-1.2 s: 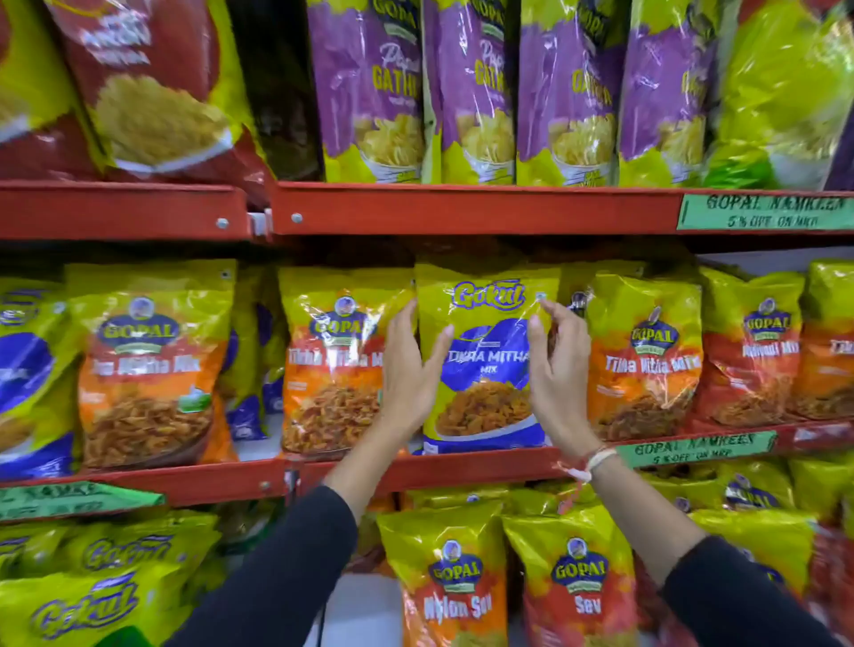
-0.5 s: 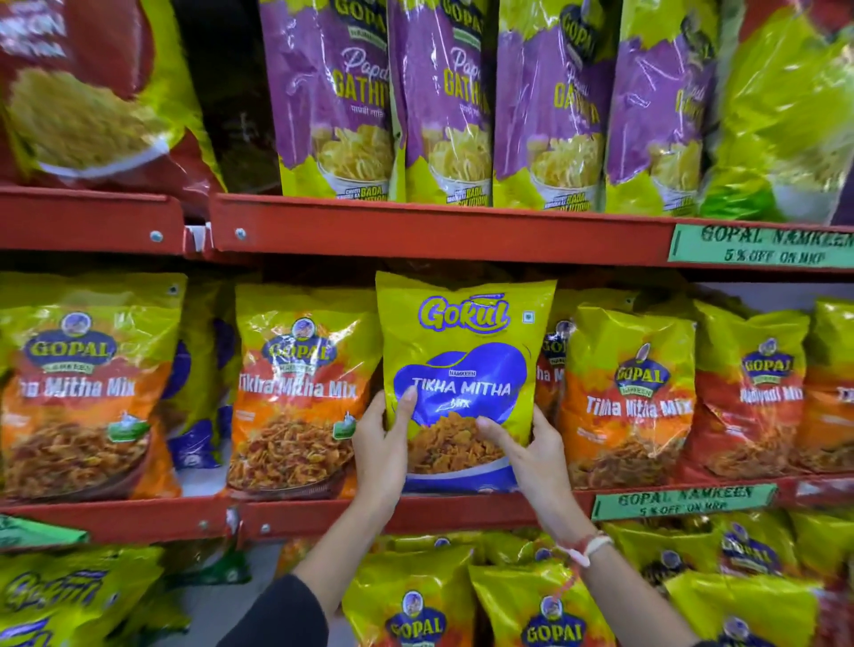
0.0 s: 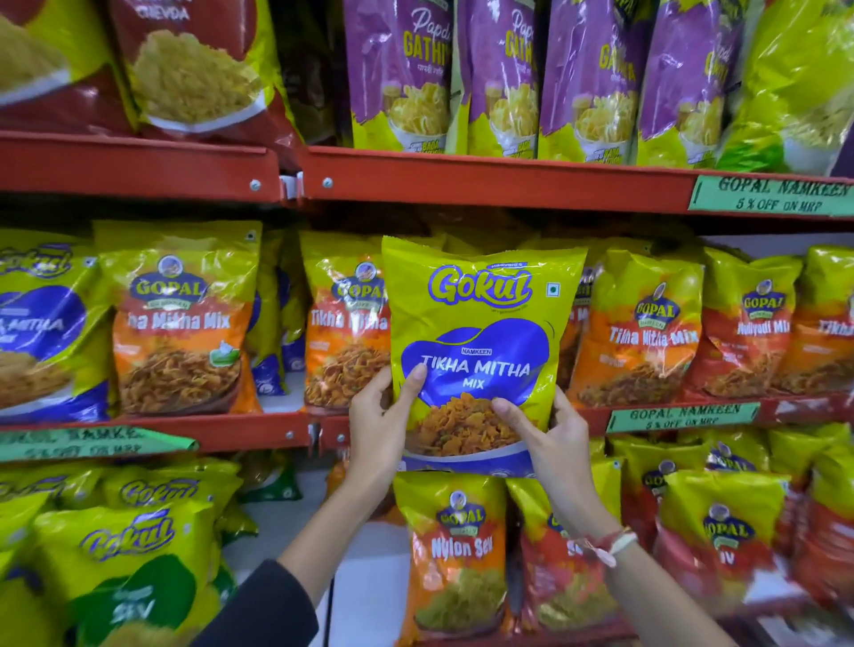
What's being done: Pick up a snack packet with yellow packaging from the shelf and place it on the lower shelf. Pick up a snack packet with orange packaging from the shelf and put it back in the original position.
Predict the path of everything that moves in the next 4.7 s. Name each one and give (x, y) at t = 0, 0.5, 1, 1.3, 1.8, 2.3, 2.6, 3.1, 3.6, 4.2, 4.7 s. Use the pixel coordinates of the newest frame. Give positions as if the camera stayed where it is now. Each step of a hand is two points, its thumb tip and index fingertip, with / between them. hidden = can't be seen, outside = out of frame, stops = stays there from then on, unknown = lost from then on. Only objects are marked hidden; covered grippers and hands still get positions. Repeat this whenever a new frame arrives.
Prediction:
yellow and blue Gokul Tikha Mitha Mix packet: (476, 360) (339, 552) (324, 571) (322, 573) (321, 557) stops
orange Gopal Tikha Mitha Mix packet: (180, 321) (180, 321) (180, 321) (180, 321) (180, 321) (188, 322) (183, 315) (213, 362) (469, 320) (501, 328) (501, 325)
left hand: (423, 365)/(431, 360) (296, 550)/(298, 573) (290, 562)/(289, 580) (287, 555)/(287, 585) (192, 406)/(209, 400) (166, 349)/(154, 345) (147, 344)/(142, 325) (166, 405)/(167, 380) (444, 400)/(425, 345) (487, 376)/(457, 337) (331, 438)/(343, 431)
right hand: (498, 406)/(508, 382) (365, 580)/(377, 564) unknown

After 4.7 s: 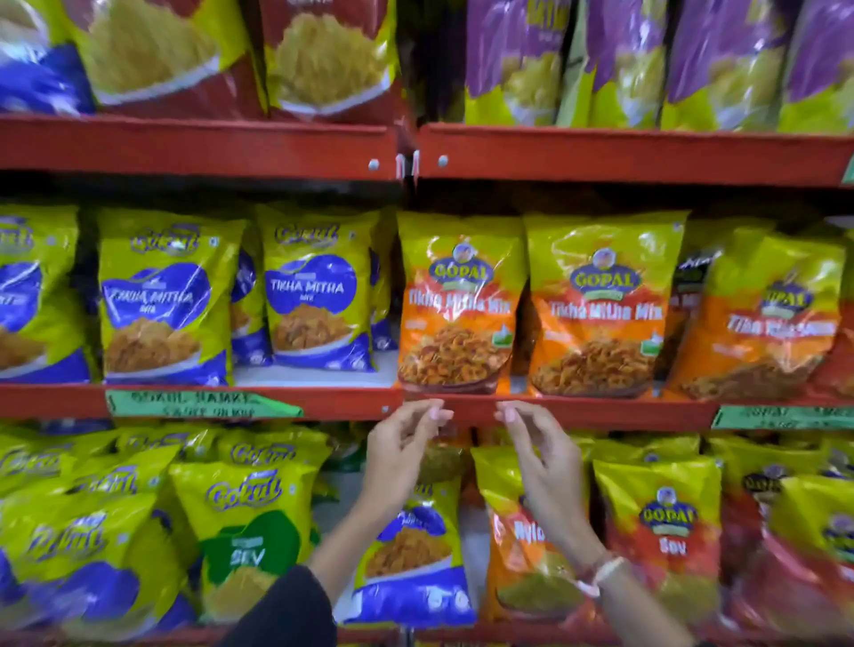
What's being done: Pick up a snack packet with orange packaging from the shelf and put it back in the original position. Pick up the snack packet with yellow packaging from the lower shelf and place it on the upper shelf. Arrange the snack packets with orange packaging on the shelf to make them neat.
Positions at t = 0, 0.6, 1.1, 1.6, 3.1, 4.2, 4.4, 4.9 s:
yellow and blue Gokul Tikha Mitha Mix packet: (411, 544) (409, 542) (408, 538) (377, 539) (303, 302) (315, 303) stops
left hand: (435, 414)/(445, 408) (387, 518)/(366, 531) (372, 518)/(379, 545) (329, 526)/(314, 574) (219, 210)/(220, 210) (394, 303)/(392, 267) (499, 259)/(501, 245) (547, 221)/(535, 227)
right hand: (510, 416)/(496, 411) (435, 508)/(437, 539) (428, 529)/(438, 552) (401, 545)/(409, 542) (373, 231)/(380, 229) (476, 324)/(483, 277) (641, 261)/(653, 240) (678, 239)/(680, 236)

